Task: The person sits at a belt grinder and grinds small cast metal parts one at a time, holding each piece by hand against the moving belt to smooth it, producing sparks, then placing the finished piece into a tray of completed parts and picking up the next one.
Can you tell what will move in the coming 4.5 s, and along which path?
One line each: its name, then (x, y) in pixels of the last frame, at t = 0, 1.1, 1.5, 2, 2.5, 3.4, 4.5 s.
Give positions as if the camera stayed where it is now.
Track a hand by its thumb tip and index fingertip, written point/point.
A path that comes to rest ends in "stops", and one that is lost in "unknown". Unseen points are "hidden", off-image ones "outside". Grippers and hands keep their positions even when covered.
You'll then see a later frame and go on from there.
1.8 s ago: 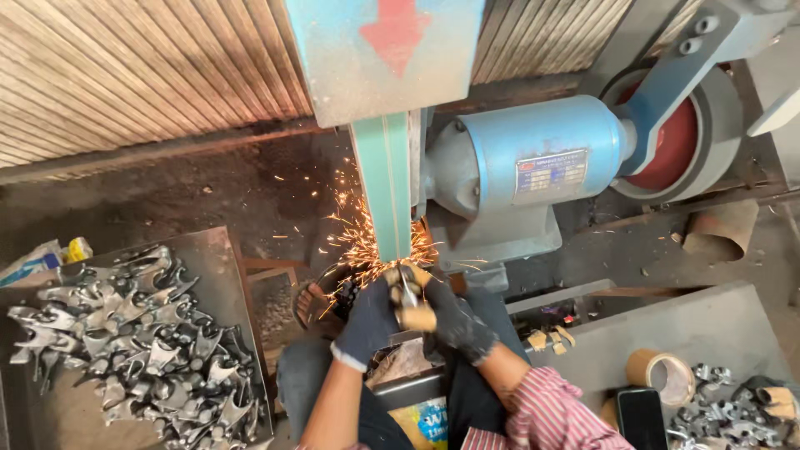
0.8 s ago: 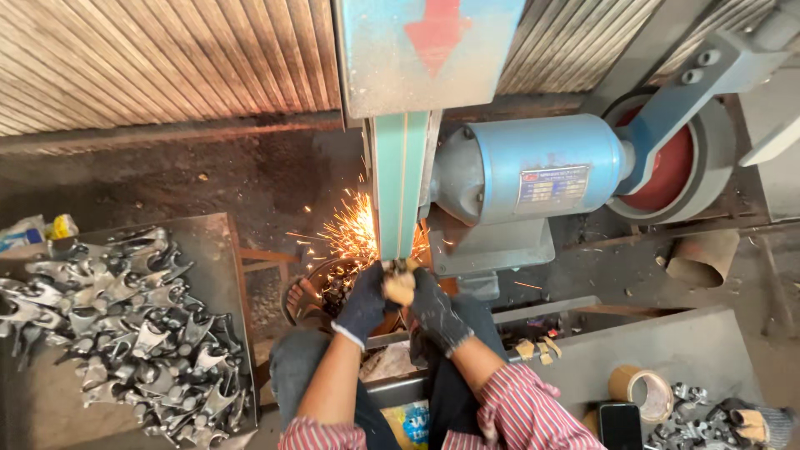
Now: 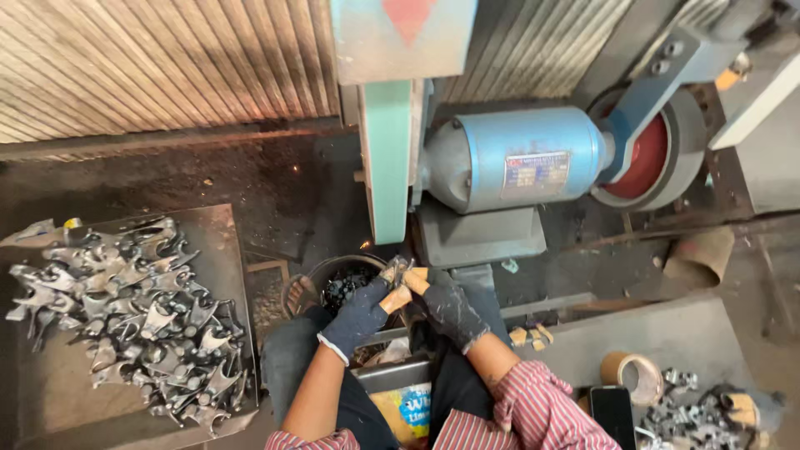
small cast metal fork: hidden hidden hidden (380, 320) (375, 258) (414, 249) (388, 253)
left hand: (405, 294)/(402, 267) (382, 277)/(366, 262) (179, 309)/(149, 300) (387, 324)/(380, 319) (375, 265)/(373, 258) (415, 259)/(416, 247) (393, 256)/(377, 262)
right hand: (404, 274)/(395, 277) (421, 265)/(414, 244) (358, 351)/(355, 321) (392, 308)/(385, 297) (378, 245)/(367, 248) (429, 252)/(432, 239) (399, 245)/(378, 247)

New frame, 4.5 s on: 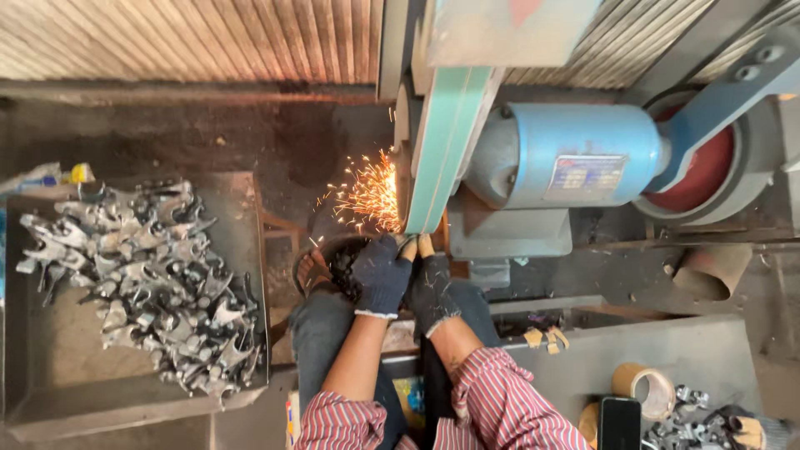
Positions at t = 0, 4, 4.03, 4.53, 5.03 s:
small cast metal fork: (410, 239) hidden hidden (390, 334) (410, 294)
left hand: (415, 242)/(397, 246) (411, 394)/(403, 376) (416, 400)/(408, 383) (418, 427)/(406, 391) (430, 360)/(406, 304)
right hand: (424, 232)/(401, 232) (379, 325)/(383, 314) (383, 327)/(387, 316) (384, 344)/(384, 325) (405, 317)/(401, 304)

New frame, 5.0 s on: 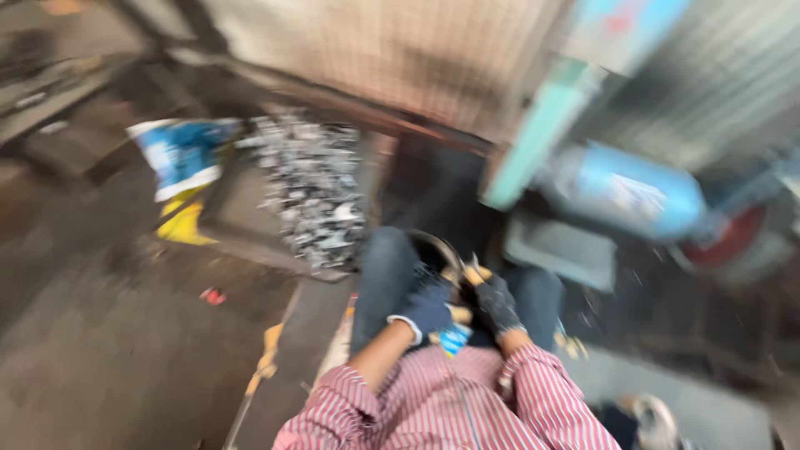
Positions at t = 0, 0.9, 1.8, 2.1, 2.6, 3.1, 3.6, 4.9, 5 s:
small cast metal fork: (471, 264) (487, 240) (480, 279) (496, 240) (488, 240) (488, 244) (500, 236) hidden hidden
small cast metal fork: hidden hidden hidden hidden hidden hidden hidden (463, 271) (474, 252)
left hand: (470, 316)/(465, 271) (492, 232)/(500, 233) (490, 302)/(487, 258) (496, 250)/(502, 245) (485, 240)/(491, 243) (486, 257)/(487, 247) (506, 244)/(497, 239) (462, 276)/(461, 277) (471, 261)/(463, 263)
right hand: (463, 277)/(460, 272) (473, 244)/(475, 226) (484, 274)/(470, 271) (487, 245)/(485, 233) (478, 237)/(477, 242) (491, 243)/(480, 247) (510, 238)/(503, 243) (474, 271)/(468, 260) (483, 250)/(468, 247)

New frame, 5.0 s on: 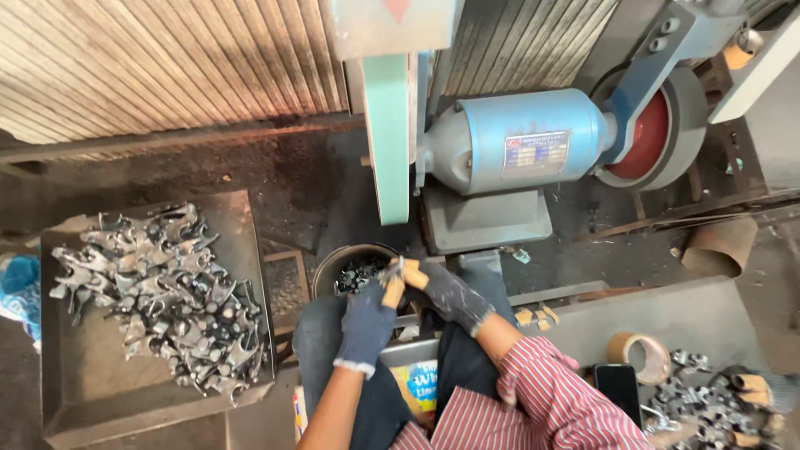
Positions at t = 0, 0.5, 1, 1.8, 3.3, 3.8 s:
small cast metal fork: (394, 269) (397, 238) (408, 235) (394, 236) (407, 236) (423, 234)
left hand: (395, 281)/(390, 283) (395, 241)/(396, 238) (408, 230)/(406, 226) (395, 245)/(390, 238) (406, 233)/(404, 230) (423, 234)/(423, 233)
right hand: (401, 266)/(386, 266) (405, 238)/(410, 232) (416, 229)/(410, 228) (391, 235)/(389, 236) (414, 234)/(406, 233) (433, 235)/(423, 236)

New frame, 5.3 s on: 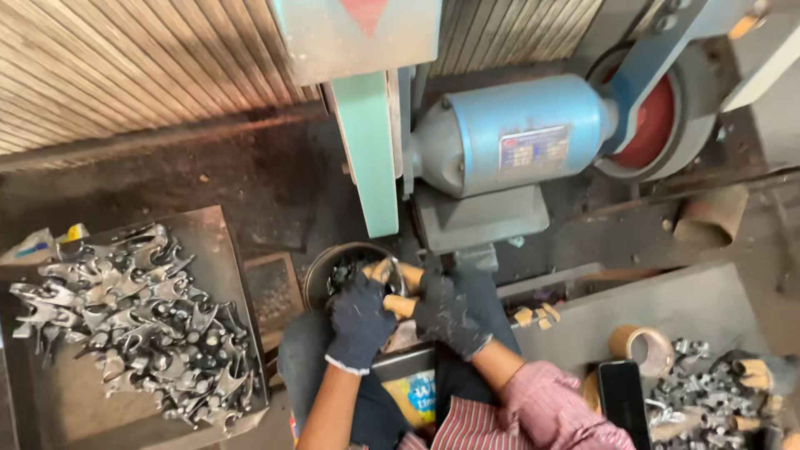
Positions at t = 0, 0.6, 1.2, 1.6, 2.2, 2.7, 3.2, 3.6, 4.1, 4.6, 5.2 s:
small cast metal fork: (395, 278) (392, 249) (397, 264) (387, 239) (414, 226) hidden hidden hidden hidden hidden hidden
small cast metal fork: hidden hidden hidden hidden hidden hidden (397, 302) (389, 265) (396, 237) (405, 232) (401, 247)
left hand: (408, 307)/(389, 264) (398, 250)/(403, 238) (408, 289)/(407, 256) (387, 242)/(383, 240) (428, 236)/(419, 230) (169, 302)/(160, 309) (399, 329)/(381, 313) (390, 276)/(387, 271) (392, 241)/(395, 240) (401, 234)/(398, 232) (401, 262)/(398, 249)
right hand: (395, 302)/(392, 274) (379, 266)/(378, 242) (402, 265)/(393, 276) (391, 239)/(388, 241) (428, 225)/(424, 216) (361, 329)/(359, 301) (416, 292)/(404, 286) (404, 265)/(387, 264) (405, 237)/(404, 231) (410, 229)/(401, 229) (403, 252)/(399, 242)

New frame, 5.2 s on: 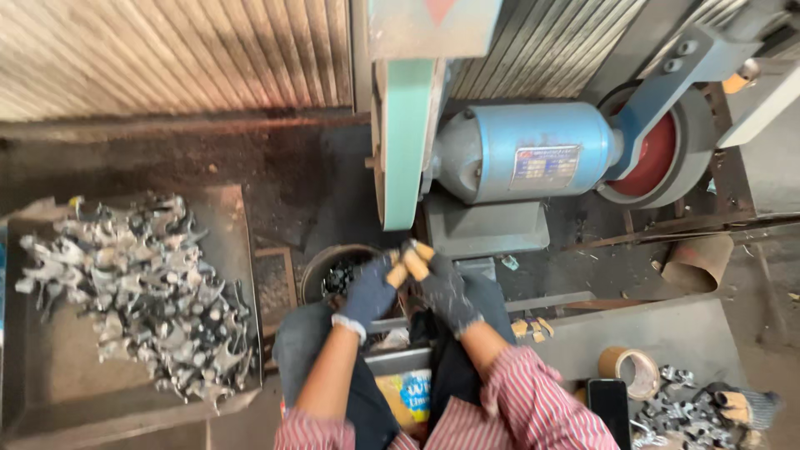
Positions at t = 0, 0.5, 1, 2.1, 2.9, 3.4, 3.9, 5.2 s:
small cast metal fork: (404, 251) (399, 241) (405, 246) (421, 238) (400, 254) (401, 251) outside (355, 325)
left hand: (402, 266)/(401, 254) (403, 249)/(397, 244) (401, 254)/(411, 254) (417, 243)/(417, 240) (401, 249)/(406, 242) (416, 276)/(415, 247) (424, 297)/(399, 270) (403, 298)/(387, 279)
right hand: (405, 256)/(402, 247) (403, 243)/(402, 243) (403, 246)/(401, 243) (427, 237)/(420, 238) (388, 259)/(382, 246) (406, 269)/(398, 250) outside (354, 354)/(365, 312)

